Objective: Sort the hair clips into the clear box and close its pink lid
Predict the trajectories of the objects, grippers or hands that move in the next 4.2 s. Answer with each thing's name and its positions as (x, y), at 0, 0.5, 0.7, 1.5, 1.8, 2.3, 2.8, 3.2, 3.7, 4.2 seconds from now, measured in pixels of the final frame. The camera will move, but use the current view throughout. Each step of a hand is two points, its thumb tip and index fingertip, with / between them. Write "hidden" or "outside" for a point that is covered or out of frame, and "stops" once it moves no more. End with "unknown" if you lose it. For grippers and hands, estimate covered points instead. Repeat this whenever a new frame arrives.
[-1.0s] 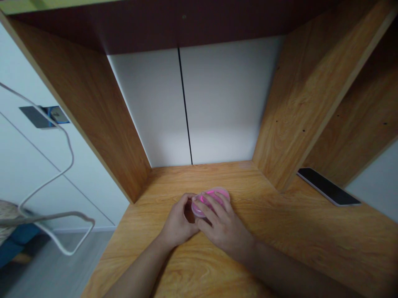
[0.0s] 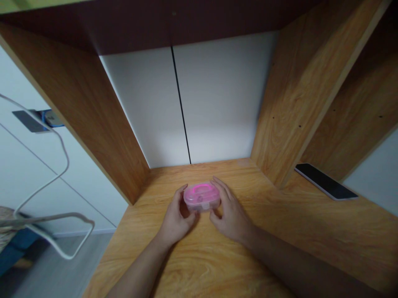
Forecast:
left hand: (196, 211)/(188, 186) (198, 208)/(190, 186) (200, 208)/(192, 187) (192, 200)/(190, 186) (194, 202)/(191, 187) stops
right hand: (216, 210)/(212, 182) (213, 199)/(215, 182) (213, 198)/(218, 182) (214, 198)/(216, 184) (216, 197)/(216, 184) (219, 191)/(225, 187) (209, 203)/(213, 178) (209, 208)/(209, 183) (211, 203)/(209, 184) (212, 201)/(213, 184)

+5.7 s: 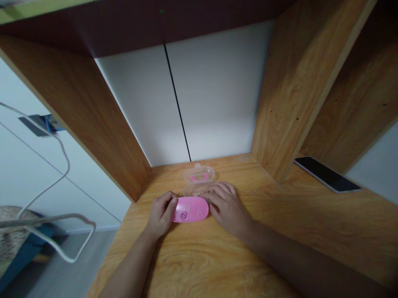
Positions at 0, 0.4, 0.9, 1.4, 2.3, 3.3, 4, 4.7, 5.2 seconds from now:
clear plastic box with hinged lid and pink handle: (200, 185) (208, 183) (209, 183) (209, 183) (209, 184) (204, 185) (202, 191) stops
pink oval tray lid: (190, 209) (191, 206) (187, 202) (182, 203) (163, 186) stops
bunch of metal hair clips: hidden hidden hidden hidden (210, 188) (207, 190) (202, 195) (203, 203) (205, 212)
left hand: (178, 199)/(176, 207) (179, 197)/(180, 204) (172, 198)/(178, 197) (170, 202)/(172, 199) (160, 195)/(159, 188) (175, 192)/(175, 183) (190, 207)/(187, 190) (194, 212)/(192, 191) (195, 211)/(193, 192)
right hand: (210, 202)/(199, 197) (215, 193)/(208, 190) (217, 192)/(209, 189) (215, 193)/(210, 190) (218, 193)/(213, 183) (215, 195)/(210, 177) (221, 202)/(210, 177) (220, 193)/(219, 186) (220, 191)/(221, 190)

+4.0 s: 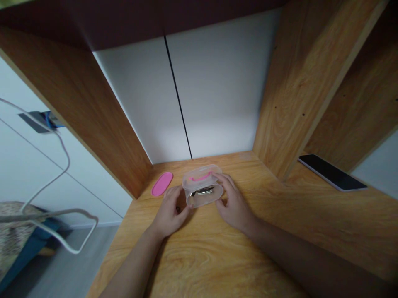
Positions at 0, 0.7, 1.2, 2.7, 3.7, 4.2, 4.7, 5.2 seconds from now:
clear plastic box with hinged lid and pink handle: (203, 188) (205, 189) (204, 191) (199, 182) (198, 177) stops
black snap hair clip: hidden hidden (206, 214) (206, 214) (206, 214) (200, 212) (201, 202) (198, 200)
black snap hair clip: hidden hidden (215, 213) (215, 213) (215, 213) (214, 210) (214, 203) (215, 198)
bunch of metal hair clips: (203, 192) (205, 201) (207, 211) stops
left hand: (191, 204)/(188, 187) (195, 209)/(193, 188) (195, 209)/(194, 190) (187, 196)/(190, 187) (210, 235)/(204, 214) (198, 217)/(201, 214) (194, 207)/(197, 205) (191, 203)/(192, 202)
right hand: (222, 200)/(211, 174) (221, 190)/(220, 183) (222, 188)/(222, 188) (213, 197)/(206, 186) (214, 217)/(206, 208) (211, 211)/(204, 202) (211, 205)/(204, 197) (210, 198)/(204, 193)

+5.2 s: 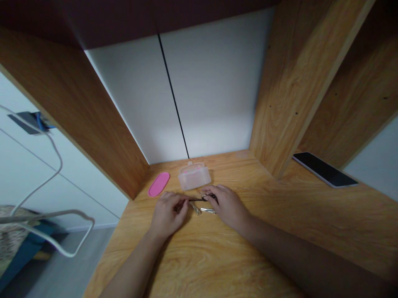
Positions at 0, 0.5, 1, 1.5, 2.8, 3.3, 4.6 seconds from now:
black snap hair clip: (195, 199) (189, 198) (180, 194) (180, 193) (172, 186) (179, 183) (197, 202)
black snap hair clip: (211, 197) (205, 197) (203, 195) (201, 196) (205, 186) (200, 182) (201, 191)
left hand: (187, 202)/(189, 201) (188, 203)/(188, 202) (181, 196)/(175, 191) (183, 196)/(178, 180) (180, 191)/(181, 181) (184, 192)/(187, 192) (205, 215)/(203, 218)
right hand: (207, 197)/(201, 193) (204, 197)/(201, 196) (206, 194)/(204, 197) (206, 198)/(197, 195) (209, 191)/(203, 190) (205, 193)/(203, 190) (202, 203)/(205, 207)

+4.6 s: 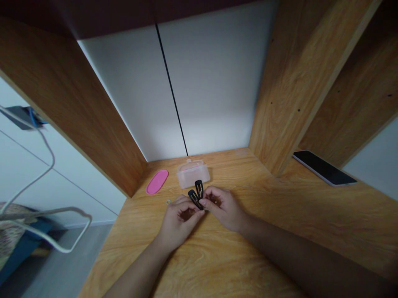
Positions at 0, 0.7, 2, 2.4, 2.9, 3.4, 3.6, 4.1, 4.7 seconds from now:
black snap hair clip: (195, 199) (185, 185) (191, 190) (192, 193) (190, 190) (183, 184) (180, 183) (180, 184) (185, 187)
black snap hair clip: (200, 189) (199, 182) (196, 188) (192, 192) (190, 190) (183, 184) (180, 183) (180, 184) (185, 187)
left hand: (204, 212)/(201, 216) (190, 198)/(190, 201) (196, 202)/(196, 206) (198, 204)/(198, 208) (192, 200)/(193, 205) (186, 194)/(188, 198) (185, 193)/(187, 195) (181, 194)/(182, 198) (179, 190)/(183, 198)
right hand: (201, 201)/(204, 205) (202, 192)/(203, 196) (200, 196)/(199, 200) (198, 200)/(198, 204) (203, 193)/(198, 196) (206, 193)/(210, 167) (208, 191)/(210, 166) (210, 191)/(207, 175) (210, 192)/(207, 177)

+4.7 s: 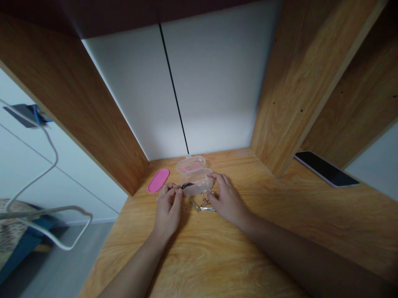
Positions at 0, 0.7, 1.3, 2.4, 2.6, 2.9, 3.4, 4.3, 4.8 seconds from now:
black snap hair clip: (187, 185) (194, 181) stops
black snap hair clip: (187, 185) (194, 181) stops
left hand: (180, 189)/(184, 197) (182, 193)/(183, 182) (183, 194)/(185, 182) (186, 197)/(189, 183) (188, 198)/(188, 179) (190, 197)/(184, 177) (185, 196)/(180, 177) (187, 197)/(182, 177) (184, 199)/(185, 193)
right hand: (211, 192)/(208, 176) (211, 192)/(207, 177) (213, 192)/(206, 177) (204, 199)/(205, 204) (205, 198)/(203, 201) (206, 193)/(208, 170) (210, 191)/(207, 177) (211, 192)/(207, 178) (209, 196)/(207, 199)

